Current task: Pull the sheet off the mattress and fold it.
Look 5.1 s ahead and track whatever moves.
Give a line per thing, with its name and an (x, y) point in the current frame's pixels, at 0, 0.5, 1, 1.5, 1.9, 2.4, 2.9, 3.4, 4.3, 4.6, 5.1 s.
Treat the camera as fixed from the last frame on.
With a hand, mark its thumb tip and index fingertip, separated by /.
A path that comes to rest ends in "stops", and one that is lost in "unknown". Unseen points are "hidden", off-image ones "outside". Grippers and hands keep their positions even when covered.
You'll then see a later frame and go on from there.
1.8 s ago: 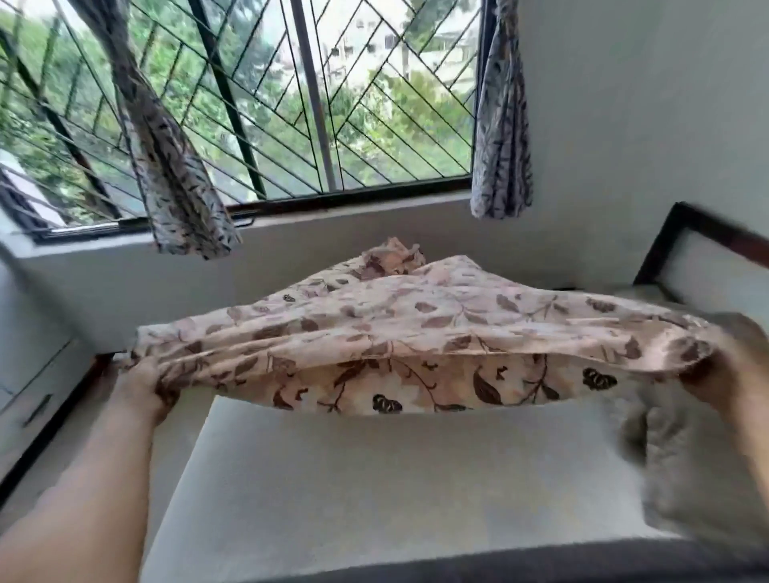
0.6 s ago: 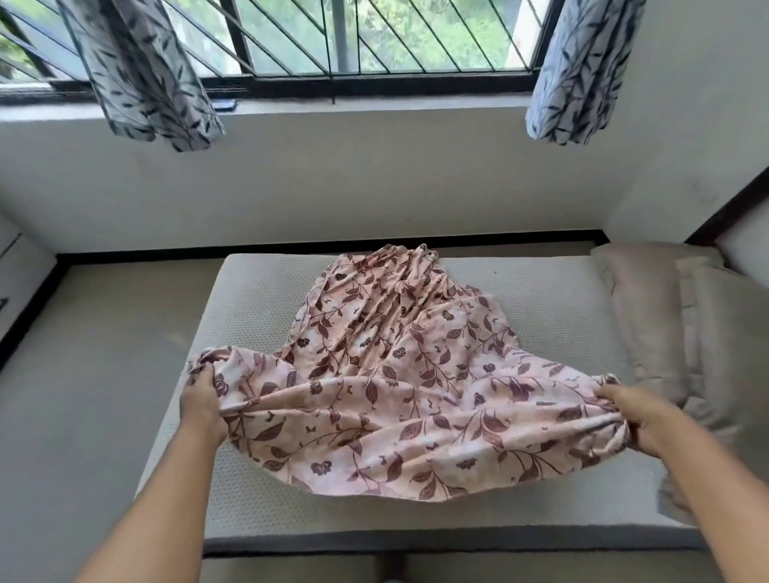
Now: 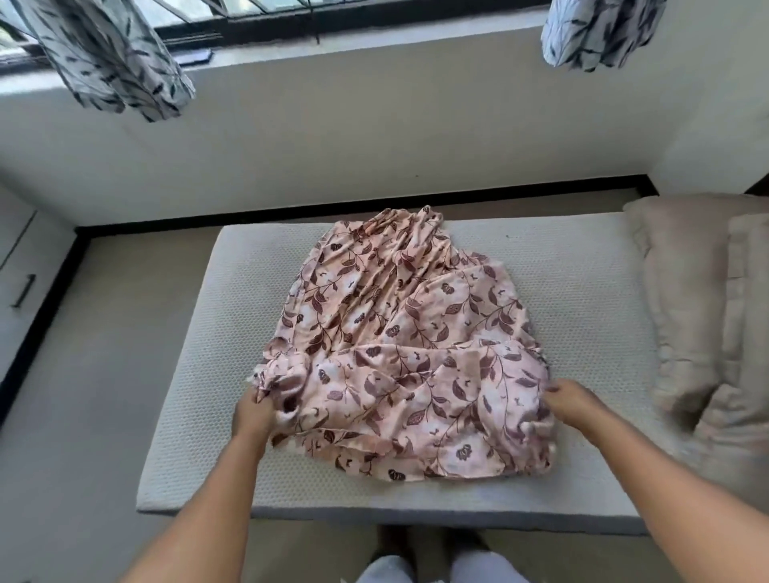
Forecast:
pink floral bed sheet: (402, 355) (411, 335) (399, 326) (398, 317) (415, 309) (382, 274) (387, 309) (381, 316) (390, 338) (392, 351) (398, 347)
left hand: (276, 393)/(278, 388) (387, 340)/(371, 325) (448, 355)/(449, 356) (444, 315)/(439, 311) (411, 270)/(414, 269) (300, 151)/(296, 155) (345, 307)/(324, 300) (303, 343)/(301, 347) (366, 437)/(349, 411) (318, 440)/(275, 459) (282, 440)/(278, 430)
right hand: (542, 406)/(543, 412) (458, 348)/(458, 332) (442, 310)/(446, 313) (479, 326)/(470, 335) (493, 333)/(487, 341) (424, 292)/(434, 283) (419, 331)/(419, 299) (397, 335)/(405, 303) (431, 432)/(442, 407) (509, 451)/(558, 477) (557, 423)/(556, 427)

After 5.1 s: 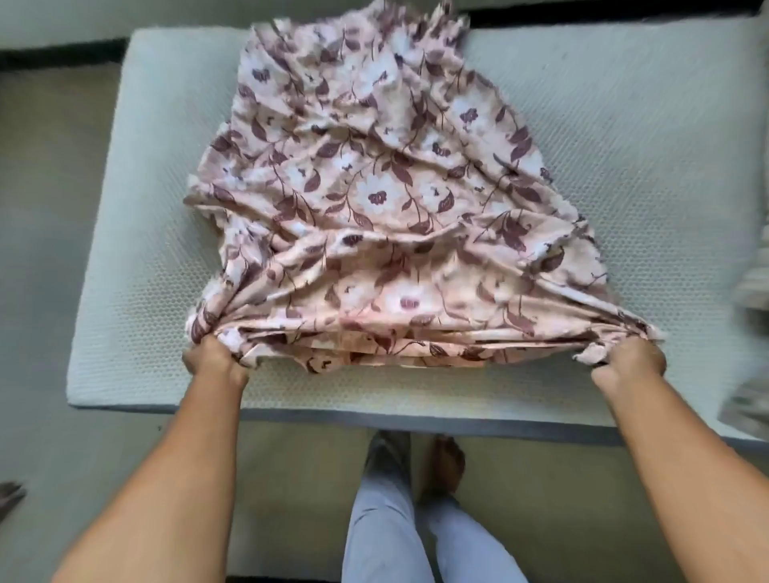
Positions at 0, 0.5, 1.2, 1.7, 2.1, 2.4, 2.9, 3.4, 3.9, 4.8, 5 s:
pink floral bed sheet: (390, 210) (396, 303) (342, 40) (169, 64) (223, 42) (245, 8) (260, 31) (230, 16) (237, 48) hidden (428, 33)
left hand: (228, 334)/(222, 320) (178, 407)/(190, 421) outside (497, 309)/(450, 59) (390, 195)/(444, 153) (165, 31)/(232, 45) (276, 207)/(277, 239) (289, 188)/(311, 108) (268, 284)/(225, 279) unknown
right hand: (610, 321)/(608, 327) outside/(719, 360) unknown

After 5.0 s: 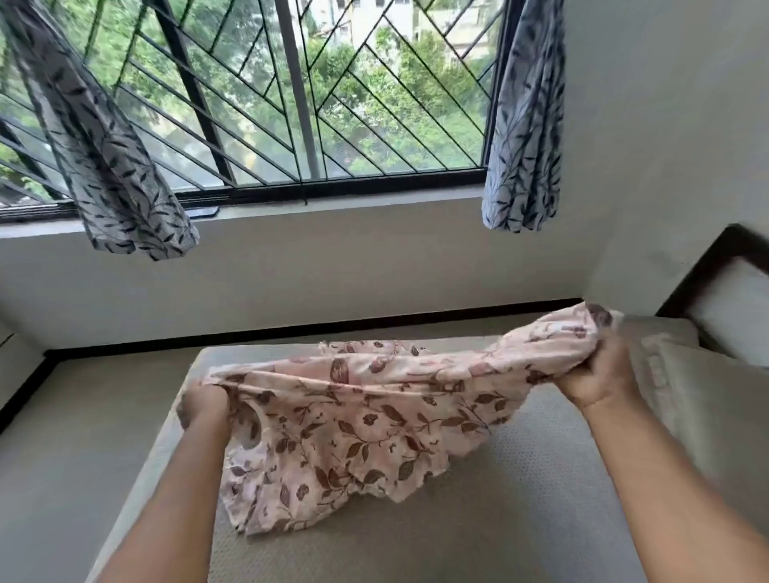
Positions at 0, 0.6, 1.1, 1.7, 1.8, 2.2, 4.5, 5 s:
pink floral bed sheet: (379, 415) (366, 454) (341, 480) (421, 554) (436, 566) outside hidden hidden
left hand: (204, 385)/(212, 384) (305, 441)/(317, 432) (396, 531)/(401, 543) outside outside outside unknown
right hand: (589, 309)/(568, 312) (451, 431)/(431, 429) (414, 470)/(398, 471) (599, 449)/(570, 452) (635, 457)/(609, 464) outside/(748, 459) unknown

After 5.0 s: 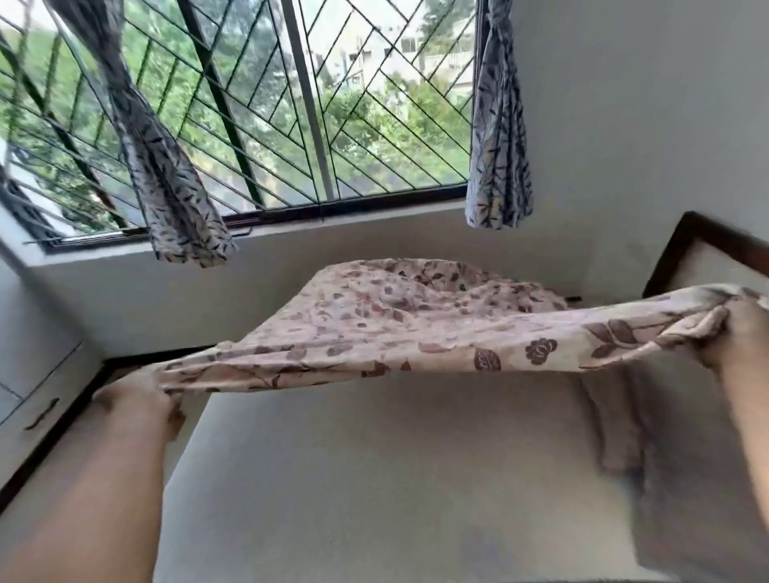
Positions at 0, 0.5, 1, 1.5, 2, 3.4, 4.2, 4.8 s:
pink floral bed sheet: hidden (443, 437) (424, 432) (396, 359) (397, 359) (428, 342) (417, 324) (408, 409)

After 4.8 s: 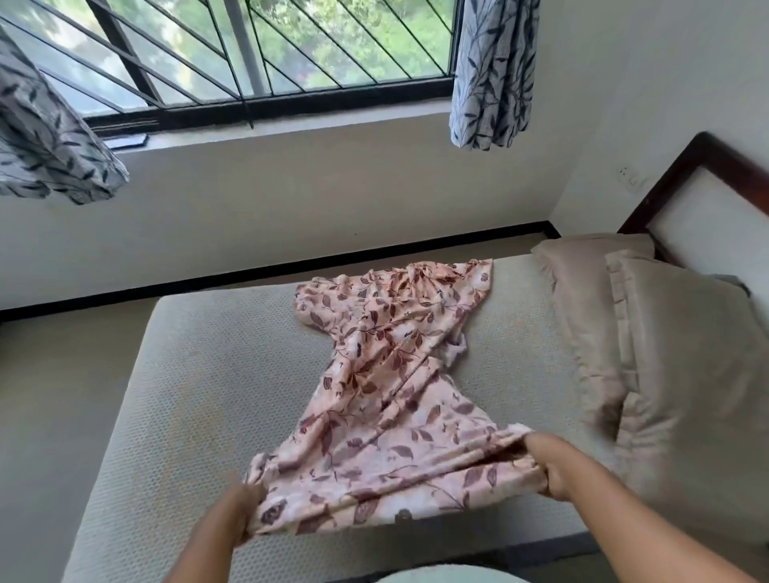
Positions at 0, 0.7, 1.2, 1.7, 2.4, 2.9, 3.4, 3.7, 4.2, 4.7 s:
pink floral bed sheet: (390, 403) (399, 385) (411, 358) (423, 518) outside (456, 510) (418, 362) (415, 327) (412, 344) (414, 342)

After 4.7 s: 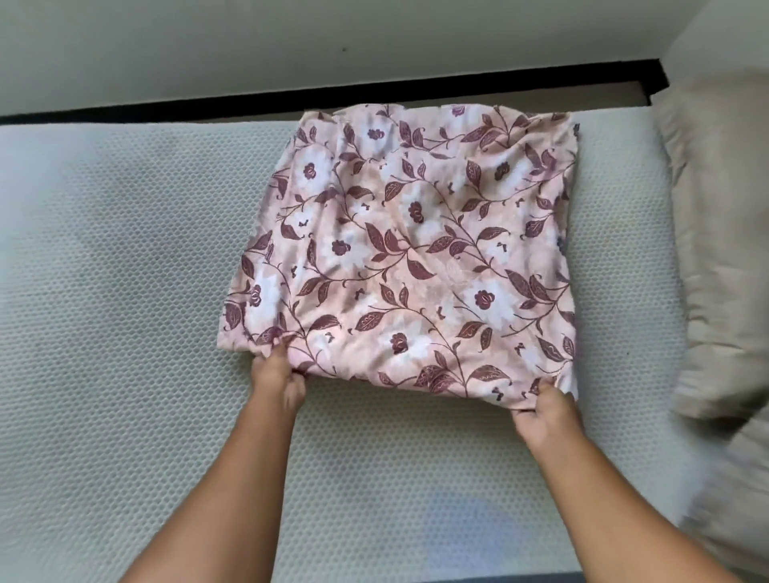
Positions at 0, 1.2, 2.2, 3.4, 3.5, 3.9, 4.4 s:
pink floral bed sheet: (415, 252) (425, 327) (415, 313) (518, 331) (504, 347) (489, 378) (476, 392)
left hand: (291, 334)/(283, 333) (292, 270)/(269, 271) (299, 347)/(278, 354) (477, 374)/(477, 364) (460, 403)/(463, 397) (438, 416)/(416, 409) (420, 398)/(414, 385)
right hand: (534, 380)/(542, 359) (594, 280)/(568, 290) (394, 391)/(402, 349) (541, 371)/(536, 386) (529, 391)/(520, 397) (542, 411)/(535, 419) (521, 422)/(518, 411)

